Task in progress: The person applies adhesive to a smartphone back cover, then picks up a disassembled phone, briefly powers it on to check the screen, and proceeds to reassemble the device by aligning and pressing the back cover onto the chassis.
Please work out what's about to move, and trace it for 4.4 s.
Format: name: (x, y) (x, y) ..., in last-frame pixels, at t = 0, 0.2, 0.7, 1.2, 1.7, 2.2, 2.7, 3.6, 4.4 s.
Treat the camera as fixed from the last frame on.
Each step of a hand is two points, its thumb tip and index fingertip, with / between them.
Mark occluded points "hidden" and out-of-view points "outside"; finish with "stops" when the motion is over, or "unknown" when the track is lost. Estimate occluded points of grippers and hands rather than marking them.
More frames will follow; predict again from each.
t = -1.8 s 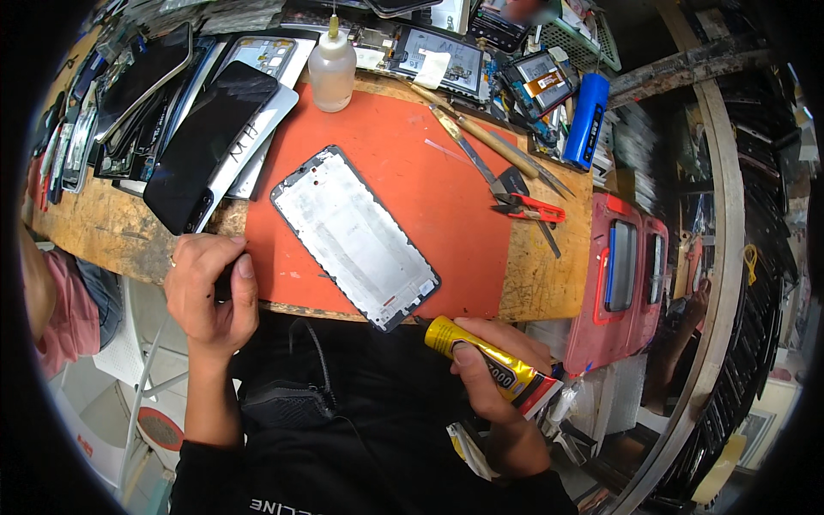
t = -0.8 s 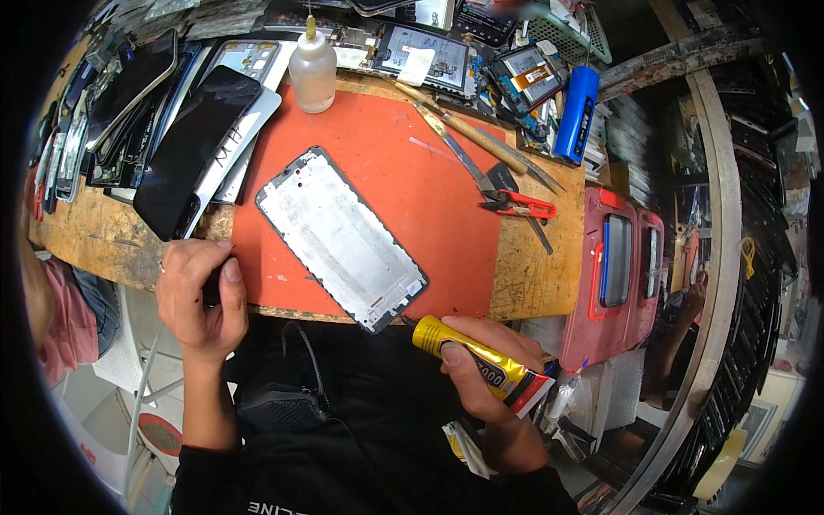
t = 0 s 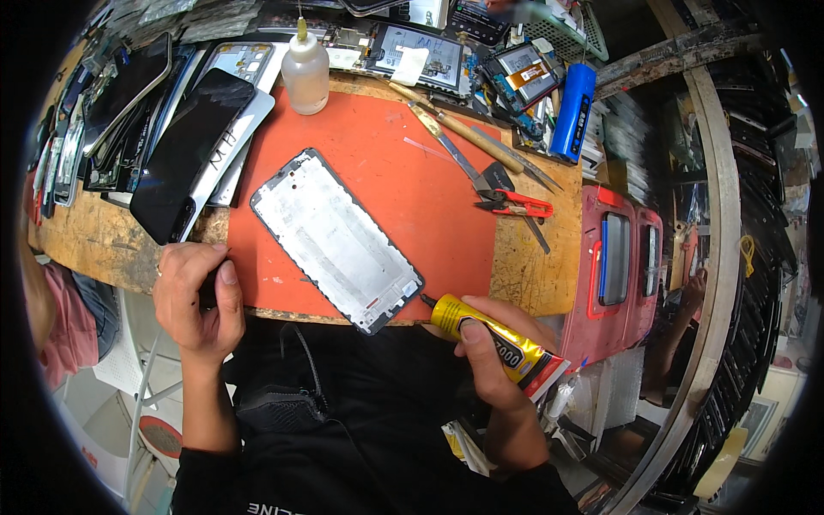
yellow T-7000 glue tube: (498, 344) (501, 341) (502, 334) (503, 327) (506, 331) (503, 327) (496, 320) (486, 299) (477, 283)
left hand: (225, 259)/(217, 245) (225, 259)/(217, 246) (224, 261)/(217, 246) (223, 262)/(217, 247) (225, 262)/(218, 249) (224, 262)/(216, 247) (223, 265)/(217, 250) (227, 266)/(221, 252) (234, 272)/(229, 258)

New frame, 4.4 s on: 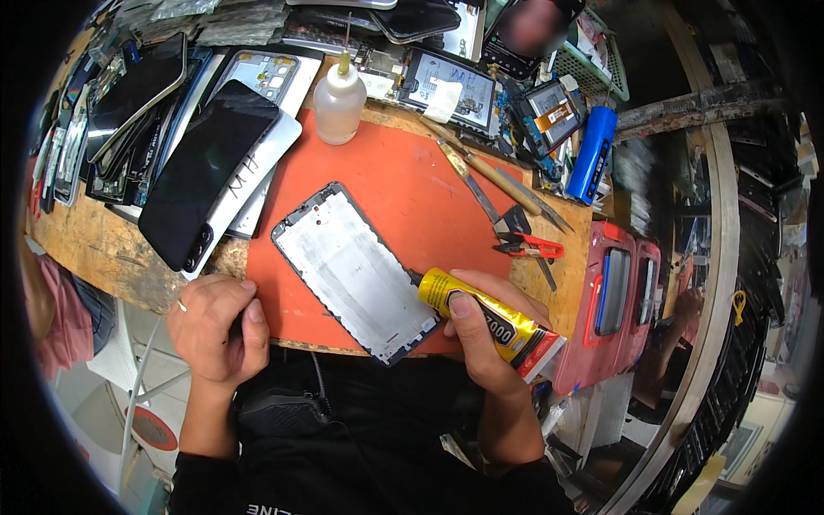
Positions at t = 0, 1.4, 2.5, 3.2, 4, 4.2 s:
yellow T-7000 glue tube: (491, 322) (479, 294) (467, 277) (464, 262) (455, 246) (451, 240)
left hand: (251, 298)/(247, 286) (259, 303)/(253, 291) (262, 315)/(258, 303) (266, 318)/(259, 299) (267, 323)/(260, 303) (269, 325)/(260, 304)
right hand: (450, 299)/(454, 277) (435, 271)/(437, 251) (421, 255)/(427, 237) (416, 238)/(420, 222) (407, 223)/(411, 207) (403, 218)/(406, 203)

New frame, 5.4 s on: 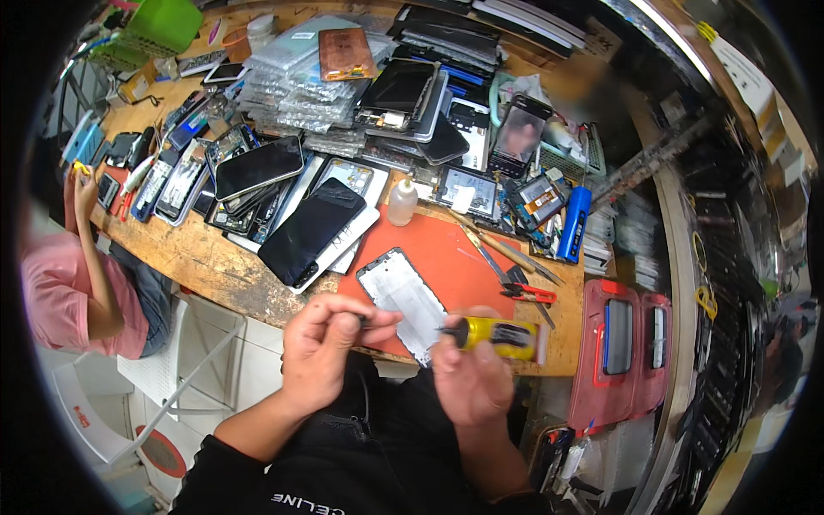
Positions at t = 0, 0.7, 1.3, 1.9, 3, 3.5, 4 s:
yellow T-7000 glue tube: (498, 339) (515, 350) (491, 362) (484, 354) (534, 262) (521, 247) (521, 247)
small black glue cap: (362, 322) (409, 330) (412, 338) (426, 328) hidden (543, 290) (543, 290)
black smartphone without back cover: (310, 232) (310, 232) (310, 232) (310, 232) (310, 232) (319, 228) (269, 238)
left hand: (344, 315)/(363, 314) (405, 335)/(423, 328) (413, 321)/(413, 346) (411, 332)/(420, 327) (339, 258)/(320, 222) (316, 243)/(299, 182) (281, 280)/(230, 185)
right hand: (489, 351)/(485, 309) (486, 346)/(464, 313) (429, 365)/(447, 326) (426, 359)/(437, 316) (508, 284)/(524, 272) (519, 286)/(544, 265) (450, 325)/(473, 291)

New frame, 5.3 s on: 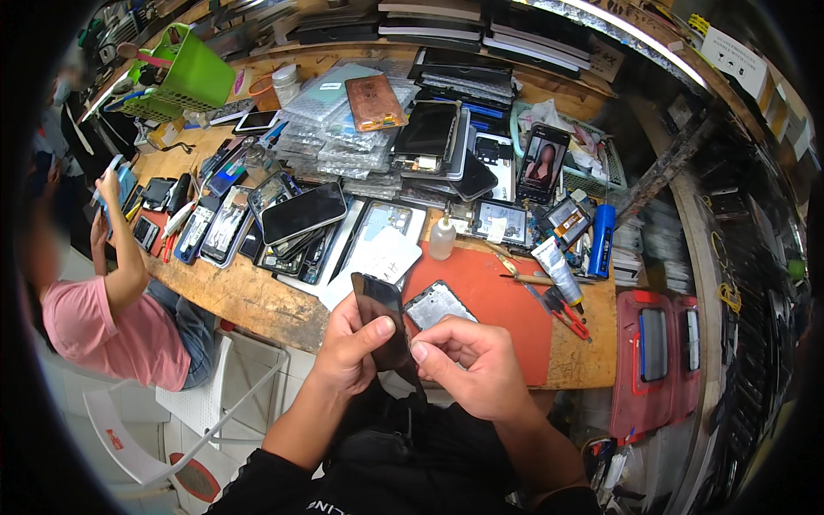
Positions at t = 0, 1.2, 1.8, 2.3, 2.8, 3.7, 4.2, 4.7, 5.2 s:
black smartphone without back cover: (384, 324) (373, 297) (386, 313) (370, 297) (373, 307) (377, 303) (373, 296) (399, 315) (416, 332)
left hand: (385, 322)/(387, 305) (336, 281)/(414, 262) (338, 294)/(418, 277) (324, 287)/(403, 267) (324, 295)/(405, 275) (325, 294)/(407, 273) (326, 282)/(398, 258) (350, 299)/(429, 289) (368, 316)/(441, 310)
right hand: (416, 348)/(412, 351) (446, 355)/(426, 345) (432, 388)/(425, 341) (417, 421)/(406, 384) (411, 418)/(400, 380) (436, 411)/(432, 376) (425, 414)/(420, 378) (450, 396)/(451, 349) (458, 375)/(455, 318)

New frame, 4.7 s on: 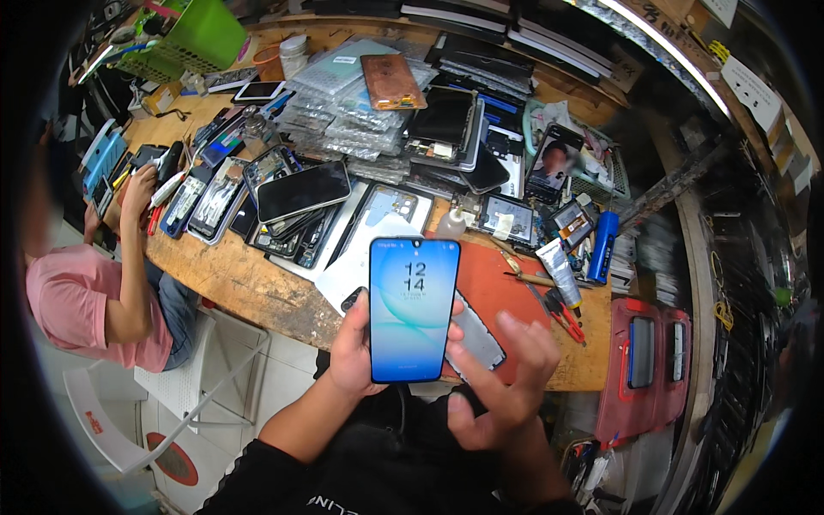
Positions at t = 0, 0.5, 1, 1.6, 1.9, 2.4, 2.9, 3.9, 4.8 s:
black smartphone without back cover: (412, 310) (426, 328) (418, 315) (412, 303) (425, 317) (398, 304) (394, 305) (417, 298) (365, 318)
left hand: (352, 288)/(435, 282) (371, 307)/(444, 304) (361, 292)/(443, 292) (353, 280)/(435, 272) (370, 295)/(443, 289) (339, 282)/(414, 268) (334, 285)/(416, 274) (373, 273)/(441, 263) (345, 321)/(378, 260)
right hand: (454, 395)/(459, 347) (465, 375)/(469, 316) (469, 384)/(476, 333) (416, 417)/(413, 373) (420, 395)/(419, 342) (424, 417)/(421, 372) (422, 418)/(422, 373) (447, 405)/(442, 367) (398, 390)/(396, 363)

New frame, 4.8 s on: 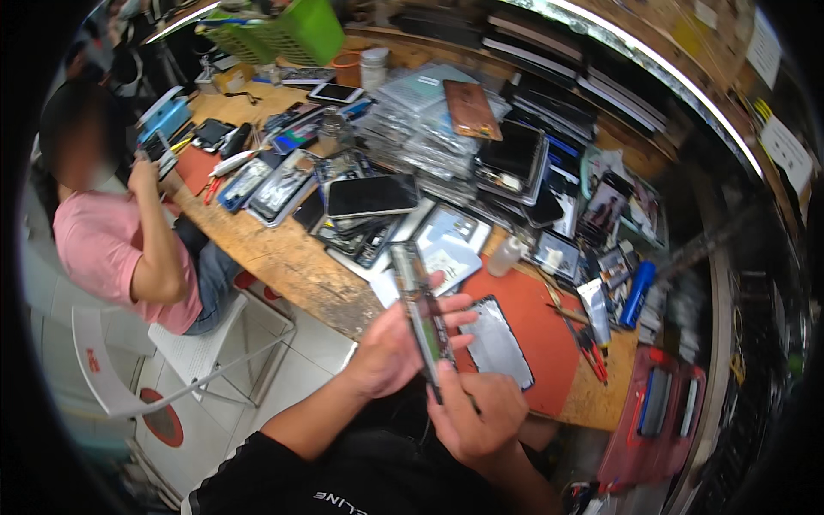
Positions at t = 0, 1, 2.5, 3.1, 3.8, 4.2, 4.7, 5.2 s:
black smartphone without back cover: (422, 319) (442, 383) (421, 313) (428, 308) (495, 337) (497, 341) (474, 331) (472, 331)
left hand: (410, 316)/(441, 271) (418, 401)/(478, 369) (411, 358)/(442, 288) (407, 330)/(452, 281) (469, 277)/(468, 259) (476, 277)/(477, 264) (479, 306)/(460, 260) (474, 306)/(449, 254)
right hand: (435, 393)/(444, 366) (454, 374)/(462, 368) (454, 373)/(457, 364) (460, 382)/(469, 355) (525, 411)/(488, 363) (517, 414)/(495, 362) (482, 400)/(486, 351) (481, 404)/(479, 353)

